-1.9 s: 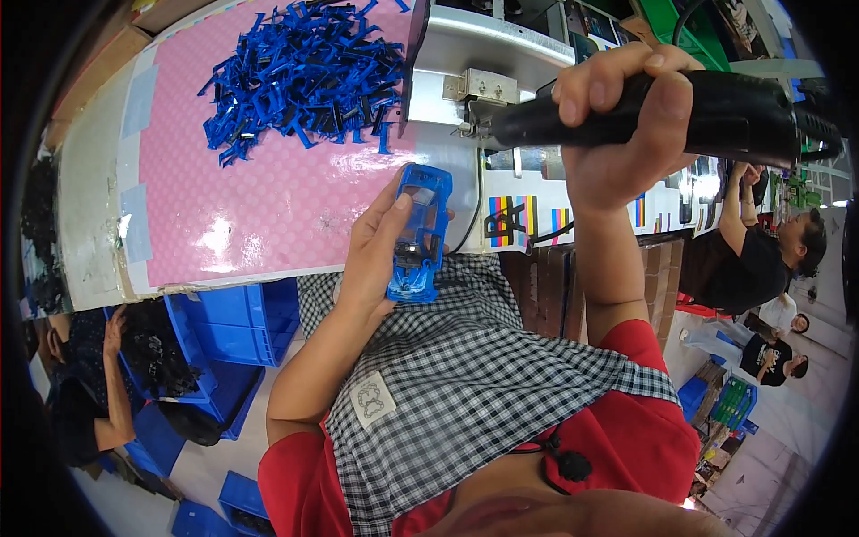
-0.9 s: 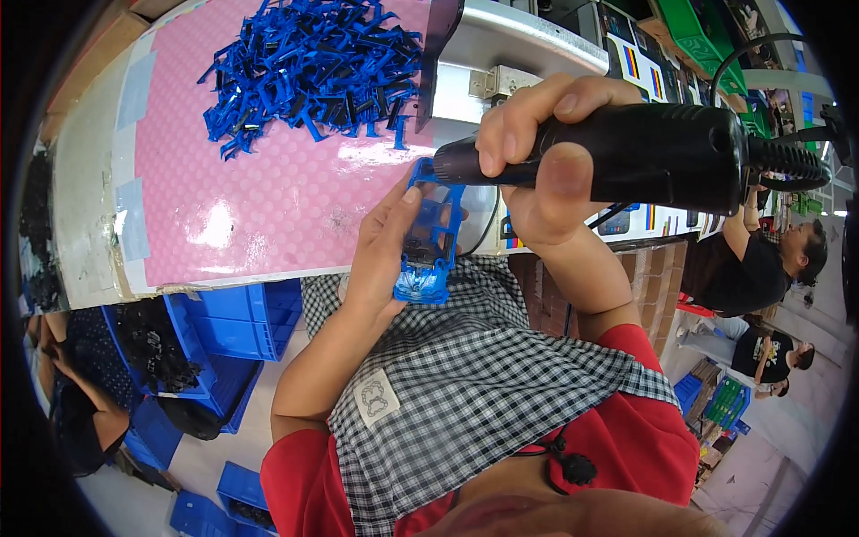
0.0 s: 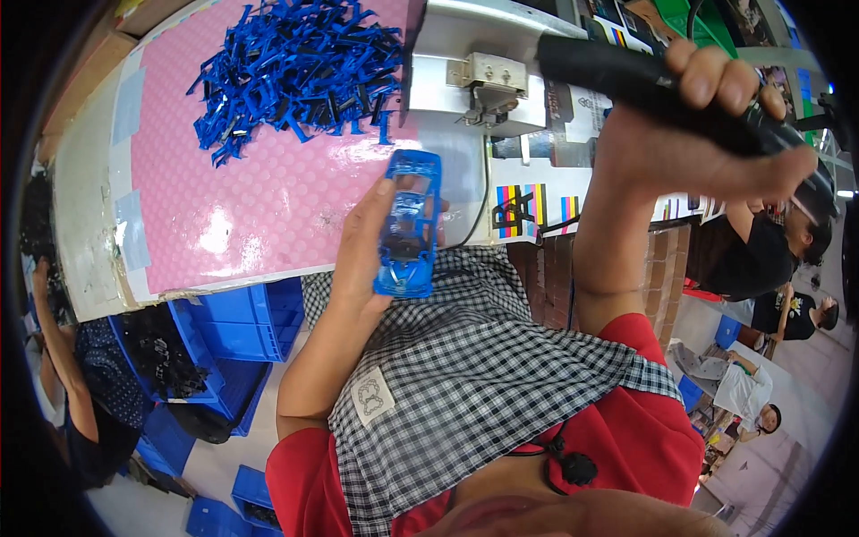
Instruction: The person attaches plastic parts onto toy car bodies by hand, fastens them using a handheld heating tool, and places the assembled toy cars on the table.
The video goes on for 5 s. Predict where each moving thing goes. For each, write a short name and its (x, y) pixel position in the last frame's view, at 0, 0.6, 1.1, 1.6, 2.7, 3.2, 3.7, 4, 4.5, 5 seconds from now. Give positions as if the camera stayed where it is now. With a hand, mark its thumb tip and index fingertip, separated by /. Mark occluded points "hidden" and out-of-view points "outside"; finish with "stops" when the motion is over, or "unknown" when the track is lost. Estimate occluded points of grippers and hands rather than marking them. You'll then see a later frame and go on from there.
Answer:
black corded handheld tool: (678, 105) (671, 135) (584, 160) (525, 135) (580, 195) (633, 204) (654, 199) (714, 96) (678, 146) (619, 147)
blue toy car body: (408, 224) (396, 232) (391, 232) (390, 233) (374, 235) (380, 232) (392, 234) (425, 223) (420, 221) (412, 220)
left hand: (384, 180)/(420, 177) (377, 196)/(396, 174) (376, 190)/(396, 165) (376, 186)/(399, 164) (357, 196)/(380, 172) (362, 200)/(373, 173) (370, 199)/(378, 172) (409, 188)/(412, 157) (403, 187)/(412, 159) (399, 181)/(417, 159)
right hand: (802, 196)/(774, 115) (727, 162)/(677, 87) (575, 170)/(564, 67) (436, 161)/(471, 76) (637, 281)/(618, 172) (649, 245)/(641, 174) (695, 233)/(675, 164) (791, 169)/(759, 97) (744, 228)/(707, 107) (619, 144)/(606, 79)

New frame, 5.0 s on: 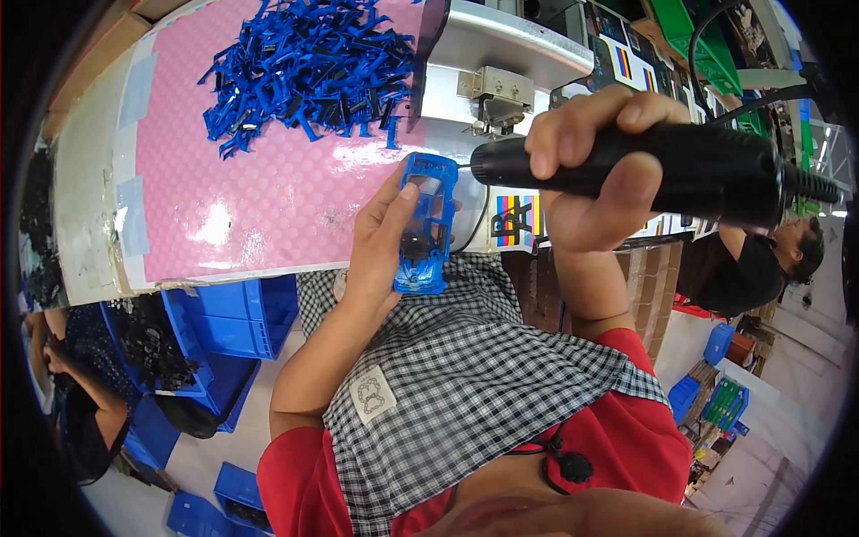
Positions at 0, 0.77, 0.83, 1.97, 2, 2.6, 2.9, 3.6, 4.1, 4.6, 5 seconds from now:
black corded handheld tool: (638, 169) (603, 179) (602, 180) (611, 276) (602, 279) (675, 349) (650, 366) (634, 356) (643, 301) (608, 178) (702, 309)
blue toy car body: (424, 224) (427, 228) (427, 228) (179, 281) (158, 282) (106, 202) stops
blue toy car body: hidden hidden hidden hidden hidden (651, 205) (651, 205) (635, 194) (608, 188) (406, 204) (358, 221)
left hand: (411, 184)/(427, 164) (417, 187)/(429, 165) (418, 188)/(431, 166) (237, 260)/(198, 221) (204, 253)/(158, 224) (206, 106)/(198, 69) (572, 176)/(615, 174) (602, 158)/(639, 156) (577, 179)/(598, 167) (384, 207)/(367, 166) (334, 215)/(313, 179)
right hand: (641, 168)/(627, 105) (567, 175)/(598, 124) (568, 176)/(599, 127) (661, 338)/(647, 242) (643, 338)/(632, 241) (649, 380)/(673, 336) (625, 364)/(653, 347) (609, 361)/(635, 344) (622, 271)/(636, 272) (586, 185)/(613, 174) (716, 309)/(720, 265)

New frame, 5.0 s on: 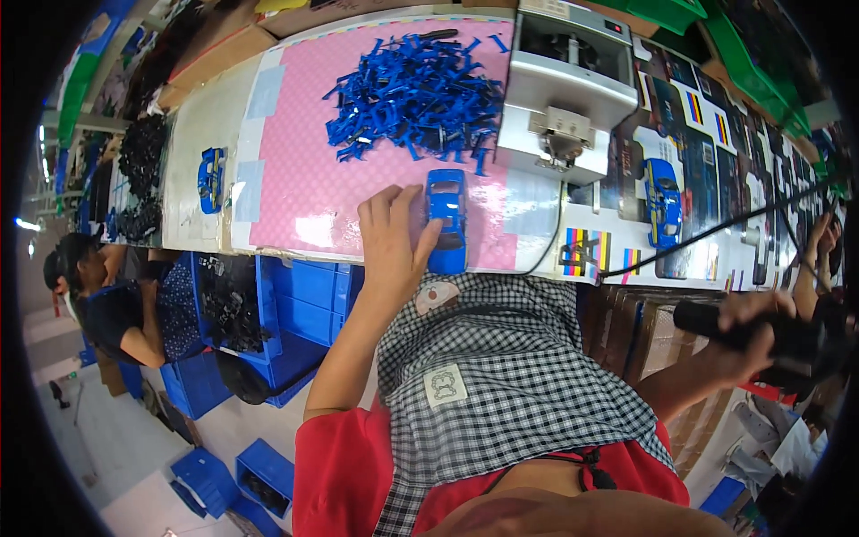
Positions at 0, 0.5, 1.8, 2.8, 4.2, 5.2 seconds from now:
black corded handheld tool: (758, 336) (575, 242) (644, 273) (615, 298) (590, 282) (570, 158)
blue toy car body: (446, 222) (453, 229) (453, 229) (453, 229) (451, 204) (477, 237)
small blue plastic spoiler: hidden hidden (404, 203) (453, 186) hidden hidden
left hand: (427, 220)/(412, 186) (310, 158)/(306, 146) (386, 214)/(407, 199) (449, 193)/(458, 182) (446, 235)/(458, 182) (482, 206)/(502, 195)
right hand: (771, 332)/(778, 289) (501, 254)/(571, 185) (585, 288)/(622, 240) (560, 332)/(617, 280) (525, 308)/(572, 256) (551, 157)/(569, 119)

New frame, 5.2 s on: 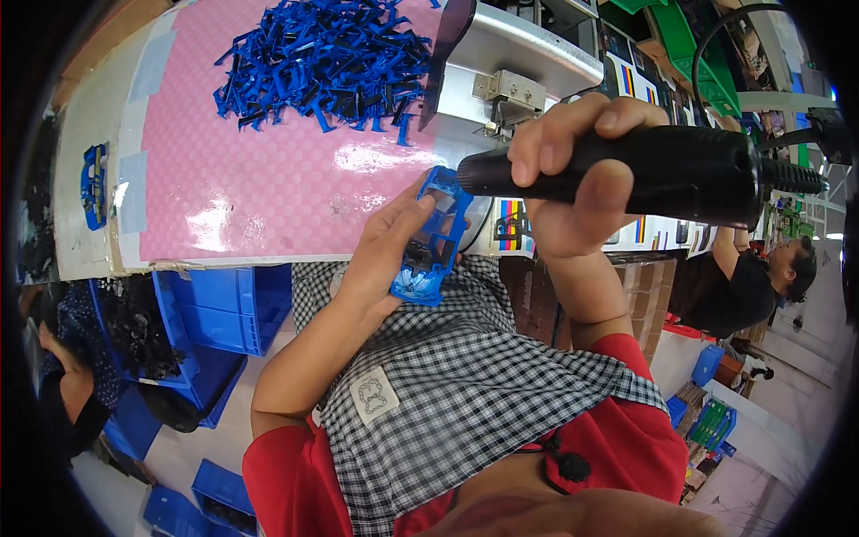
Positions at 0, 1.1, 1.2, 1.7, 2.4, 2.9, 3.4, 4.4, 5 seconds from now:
black corded handheld tool: (617, 175) (656, 249) (690, 214) (667, 182) (621, 184) (598, 209) (680, 276) (697, 299) (657, 294)
blue toy car body: (431, 238) (442, 240) (440, 241) (441, 238) (445, 240) (434, 244) (112, 170) (96, 173) (96, 173)
blue toy car body: (610, 173) (610, 173) (610, 173) (610, 173) (610, 173) (610, 173) (610, 173) (633, 236) (369, 198)
left hand: (431, 196)/(447, 178) (438, 203)/(449, 181) (438, 206)/(448, 183) (439, 200)/(448, 180) (441, 200)/(455, 186) (437, 202)/(439, 179) (129, 167)/(108, 137) (576, 230)/(636, 206) (305, 141)/(301, 104)
right hand: (612, 178)/(604, 116) (638, 347)/(675, 233) (713, 307)/(732, 195) (697, 201)/(667, 127) (611, 187)/(611, 140) (564, 273)/(561, 177) (694, 286)/(692, 250) (675, 275)/(702, 277) (655, 316)/(665, 262)

